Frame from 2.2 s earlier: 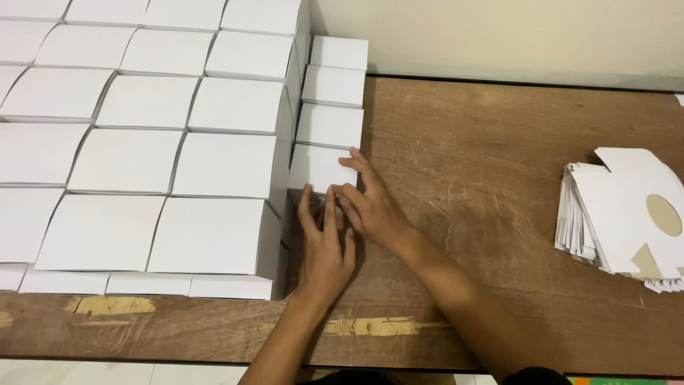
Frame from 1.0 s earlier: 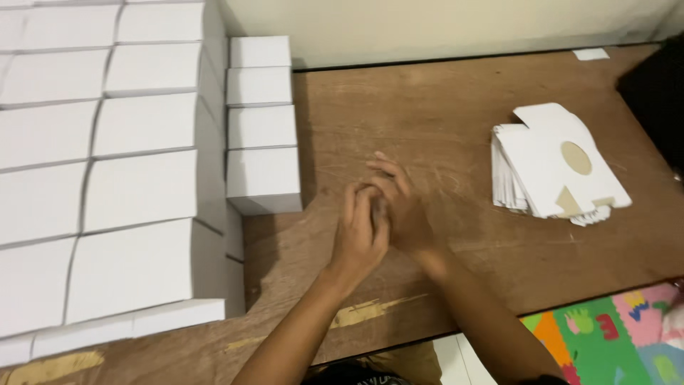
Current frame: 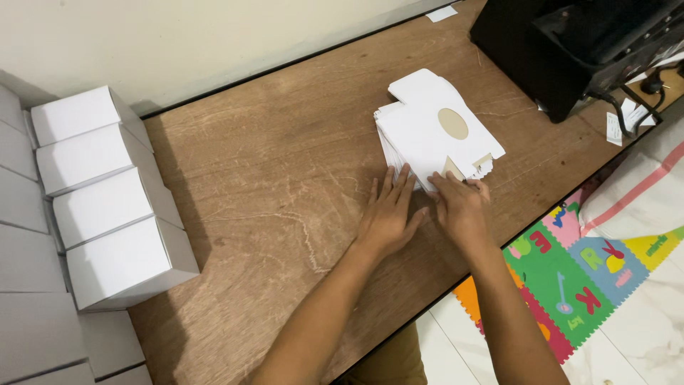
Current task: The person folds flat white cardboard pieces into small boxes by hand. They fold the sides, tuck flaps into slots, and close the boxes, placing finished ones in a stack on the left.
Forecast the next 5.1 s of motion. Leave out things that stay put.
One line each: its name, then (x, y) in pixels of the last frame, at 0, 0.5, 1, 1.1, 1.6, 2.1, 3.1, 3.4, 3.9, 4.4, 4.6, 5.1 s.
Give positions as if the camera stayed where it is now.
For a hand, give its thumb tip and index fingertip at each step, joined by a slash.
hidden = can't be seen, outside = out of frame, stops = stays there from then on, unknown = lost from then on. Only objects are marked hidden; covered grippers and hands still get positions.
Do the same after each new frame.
white cardboard box blank with oval window: (439, 128) (436, 118) (298, 182) (295, 205) (285, 188) (271, 201) (290, 213) (303, 196) (308, 150) (240, 145) (237, 139) (233, 120)
left hand: (427, 210)/(415, 177) (414, 199)/(399, 170) (254, 204)/(279, 192) (247, 218)/(272, 209) (223, 266)/(268, 207) (247, 242)/(244, 215) (267, 243)/(269, 223) (271, 228)/(268, 196) (279, 201)/(220, 132) (100, 160)/(73, 146) (80, 165)/(88, 165) (59, 171)/(85, 188)
right hand: (430, 190)/(428, 181) (466, 165)/(459, 154) (308, 264)/(297, 245) (320, 234)/(311, 225) (286, 260)/(270, 226) (277, 225)/(275, 181) (265, 237)/(301, 165) (274, 225)/(327, 152) (292, 204)/(348, 131) (260, 157)/(245, 145) (249, 130)/(245, 141) (277, 118)/(283, 138)

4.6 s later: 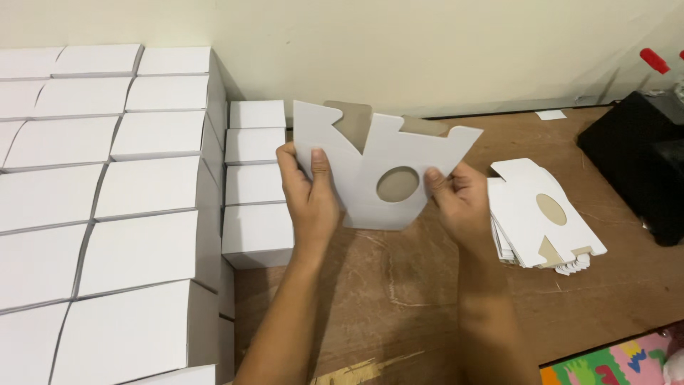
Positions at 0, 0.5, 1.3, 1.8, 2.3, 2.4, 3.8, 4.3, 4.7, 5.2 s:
white cardboard box blank with oval window: (378, 166) (377, 150) (386, 151) (419, 148) (398, 187) (399, 185) (375, 163) (409, 133) (393, 143) (394, 149)
left hand: (314, 149)/(313, 151) (294, 150)/(301, 166) (330, 158)/(354, 174) (296, 157)/(323, 124) (366, 229)/(333, 124) (373, 222)/(337, 125) (334, 160)/(327, 144) (384, 187)/(358, 136) (364, 176)/(373, 174) (365, 183)/(372, 193)
right hand: (425, 161)/(414, 168) (436, 159)/(431, 175) (418, 176)/(432, 125) (417, 203)/(447, 142) (413, 250)/(443, 150) (440, 265)/(442, 158) (378, 194)/(377, 185) (410, 166)/(408, 166) (406, 177)/(398, 175) (391, 180)/(388, 183)

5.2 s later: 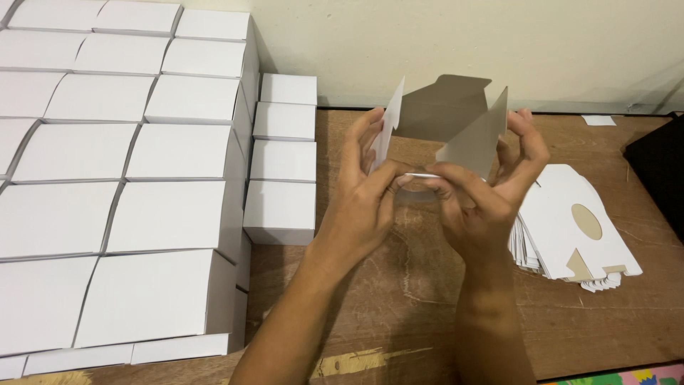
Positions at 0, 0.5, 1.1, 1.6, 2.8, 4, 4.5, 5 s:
white cardboard box blank with oval window: (439, 139) (445, 148) (439, 139) (434, 138) (460, 191) (472, 110) (427, 99) (433, 97)
left hand: (403, 172)/(409, 184) (412, 175)/(414, 184) (406, 167)/(405, 177) (407, 179)/(406, 180) (381, 187)/(410, 199) (446, 185)/(428, 142) (423, 170)/(397, 122) (414, 166)/(382, 116)
right hand: (432, 172)/(427, 175) (441, 173)/(446, 181) (454, 179)/(452, 182) (466, 181)/(461, 179) (534, 198)/(520, 192) (468, 175)/(529, 159) (428, 159)/(431, 155) (417, 159)/(426, 168)

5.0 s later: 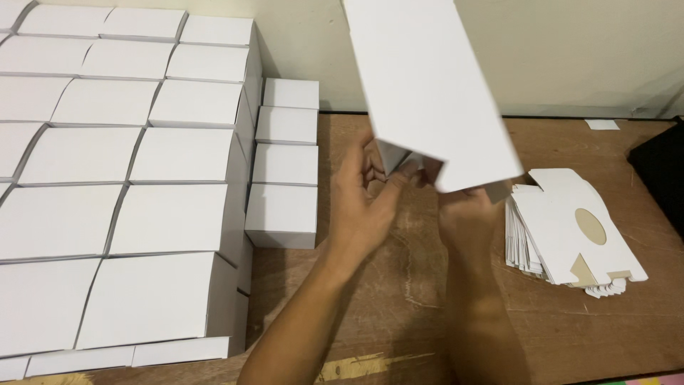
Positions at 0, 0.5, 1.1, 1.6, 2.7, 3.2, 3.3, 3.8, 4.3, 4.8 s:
white cardboard box blank with oval window: (433, 102) (439, 105) (446, 106) (406, 118) (461, 169) (463, 153) (467, 156) (390, 99) (424, 103) (416, 117)
left hand: (414, 169)/(382, 120) (401, 165)/(382, 117) (406, 166)/(383, 120) (414, 173)/(406, 165) (420, 193)/(428, 145) (437, 215)/(435, 155) (438, 211)/(436, 160) (375, 146)/(358, 132) (401, 153)/(384, 133) (384, 174)/(374, 133)
right hand: (417, 163)/(427, 172) (423, 168)/(418, 163) (446, 168)/(439, 160) (455, 162)/(466, 120) (501, 149)/(511, 132) (454, 159)/(472, 165) (456, 166)/(473, 156) (399, 184)/(465, 134) (406, 159)/(441, 132) (408, 163)/(426, 146)

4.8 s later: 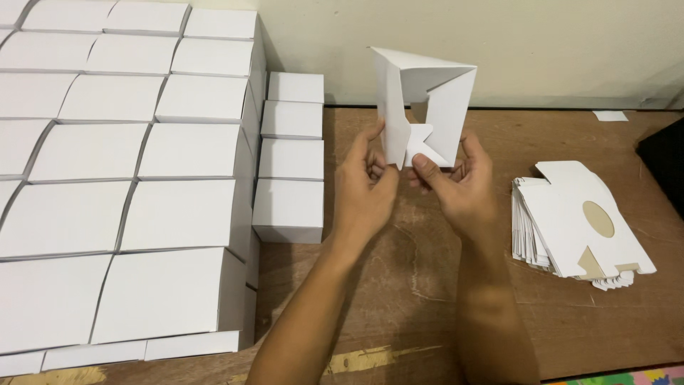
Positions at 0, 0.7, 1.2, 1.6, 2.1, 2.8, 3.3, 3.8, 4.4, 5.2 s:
white cardboard box blank with oval window: (423, 109) (405, 130) (382, 197) (389, 201) (390, 209) (396, 225) (395, 217) (396, 221) (390, 228) (399, 253)
left hand: (391, 167)/(381, 125) (387, 177)/(371, 155) (373, 235)/(360, 223) (364, 246)/(355, 230) (354, 251)/(355, 228) (353, 255)/(350, 239) (360, 251)/(350, 232) (363, 249)/(349, 237) (378, 265)/(353, 224) (380, 259)/(371, 217)
right hand: (415, 155)/(433, 138) (409, 180)/(426, 158) (387, 232)/(396, 218) (397, 250)/(388, 231) (393, 251)/(394, 232) (384, 254)/(394, 226) (380, 247)/(388, 232) (384, 251)/(383, 247) (390, 253)/(383, 260) (434, 265)/(453, 212)

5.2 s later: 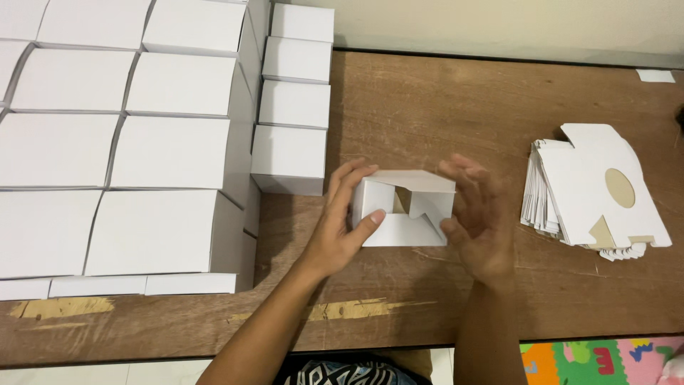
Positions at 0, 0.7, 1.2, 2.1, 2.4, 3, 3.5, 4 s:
white cardboard box blank with oval window: (403, 207) (405, 189) (395, 187) (386, 173) (383, 165) (380, 168) (383, 164) (394, 171)
left hand: (383, 212)/(377, 168) (408, 229)/(366, 195) (373, 214)/(354, 193) (392, 229)/(374, 212) (389, 225)/(368, 208) (391, 230)/(371, 218) (398, 226)/(373, 215) (391, 219)/(390, 193)
right hand: (440, 221)/(466, 167) (449, 191)/(439, 185) (467, 279)/(441, 188) (414, 208)/(442, 169) (442, 202)/(436, 161) (408, 213)/(429, 173) (422, 208)/(440, 177) (395, 227)/(406, 203)

